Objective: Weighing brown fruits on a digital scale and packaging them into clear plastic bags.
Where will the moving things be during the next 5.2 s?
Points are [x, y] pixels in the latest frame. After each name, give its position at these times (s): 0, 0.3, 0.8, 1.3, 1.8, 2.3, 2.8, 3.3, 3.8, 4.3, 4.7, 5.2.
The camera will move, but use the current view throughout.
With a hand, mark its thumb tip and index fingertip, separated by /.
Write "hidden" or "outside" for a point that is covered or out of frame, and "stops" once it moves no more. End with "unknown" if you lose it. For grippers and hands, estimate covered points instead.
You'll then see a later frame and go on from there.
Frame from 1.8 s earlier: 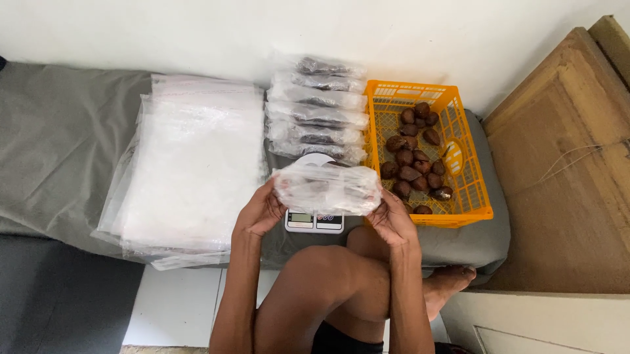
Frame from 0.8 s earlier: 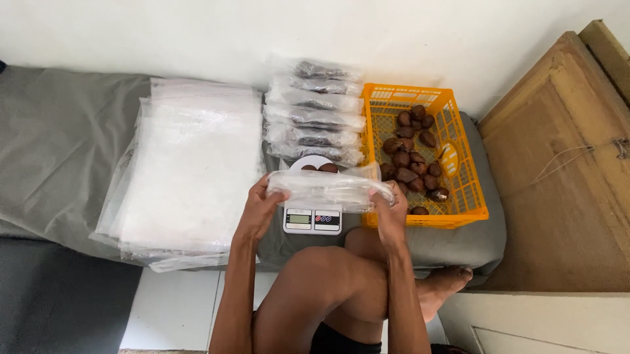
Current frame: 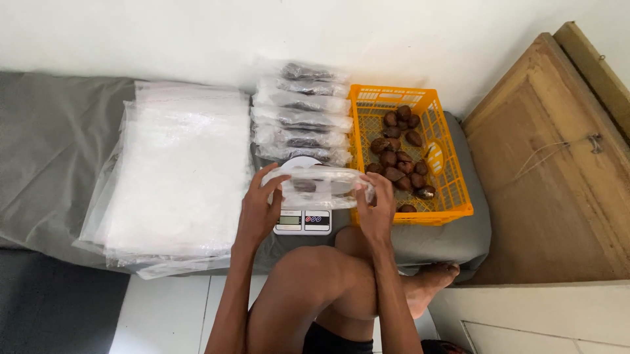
clear plastic bag: [319, 187] [319, 180] [324, 179] [329, 176] [327, 174] [326, 173] [330, 174] [326, 169] [330, 179] [331, 181] [324, 175] [323, 172]
brown fruit: [404, 112] [404, 112] [404, 112] [404, 112] [405, 105] [405, 106] [407, 111] [414, 102] [306, 175] [293, 190] [286, 188] [290, 175]
left hand: [278, 189]/[292, 178] [281, 191]/[285, 167] [290, 193]/[286, 163] [296, 190]/[290, 163] [294, 186]/[290, 162] [294, 186]/[289, 161] [298, 187]/[291, 161] [296, 185]/[287, 156] [301, 195]/[290, 162] [304, 202]/[289, 164] [301, 194]/[282, 160] [296, 189]/[279, 158]
right hand: [362, 185]/[363, 178] [416, 180]/[422, 171] [419, 160]/[421, 157] [410, 137]/[412, 122] [404, 131]/[402, 104] [398, 121]/[404, 104] [399, 119]/[413, 105] [429, 109]/[420, 104] [311, 186]/[317, 162] [307, 195]/[306, 175] [309, 189]/[307, 181] [424, 128]/[425, 123]

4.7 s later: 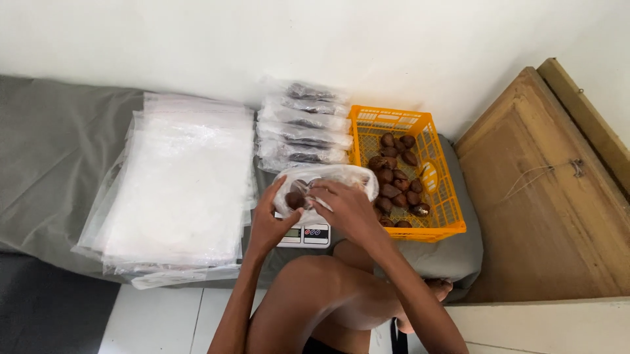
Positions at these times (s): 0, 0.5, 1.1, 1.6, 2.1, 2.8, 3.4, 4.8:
clear plastic bag: [327, 190] [325, 187] [328, 186] [324, 182] [325, 181] [331, 190] [330, 193] [248, 161]
brown fruit: [294, 200] [295, 191] [300, 183] [296, 180] [295, 181] [298, 196] [311, 200] [306, 200]
left hand: [304, 208]/[287, 174] [299, 203]/[283, 172] [302, 199]/[290, 172] [299, 196]/[285, 170] [300, 196]/[284, 167] [306, 208]/[292, 172] [306, 214]/[292, 174] [247, 189]/[203, 171]
right hand: [312, 202]/[310, 195] [421, 150]/[421, 144] [388, 141]/[394, 133] [384, 143]/[393, 132] [362, 125]/[366, 118] [296, 207]/[297, 194] [314, 210]/[308, 190] [310, 202]/[315, 184]

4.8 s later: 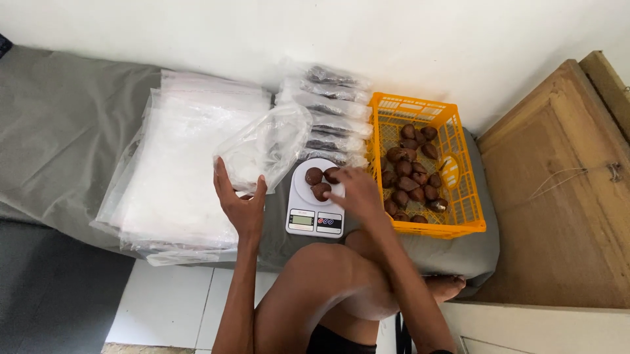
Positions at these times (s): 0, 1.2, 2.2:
clear plastic bag: [264, 148] [280, 161] [273, 158]
brown fruit: [321, 191] [288, 152] [253, 177]
brown fruit: [333, 175] [309, 145] hidden
brown fruit: [313, 176] [313, 176] [297, 157]
left hand: [262, 177]/[218, 156] [273, 184]/[238, 155] [266, 186]/[224, 159]
right hand: [324, 193]/[331, 175] [293, 162]/[298, 137] [284, 162]/[279, 155]

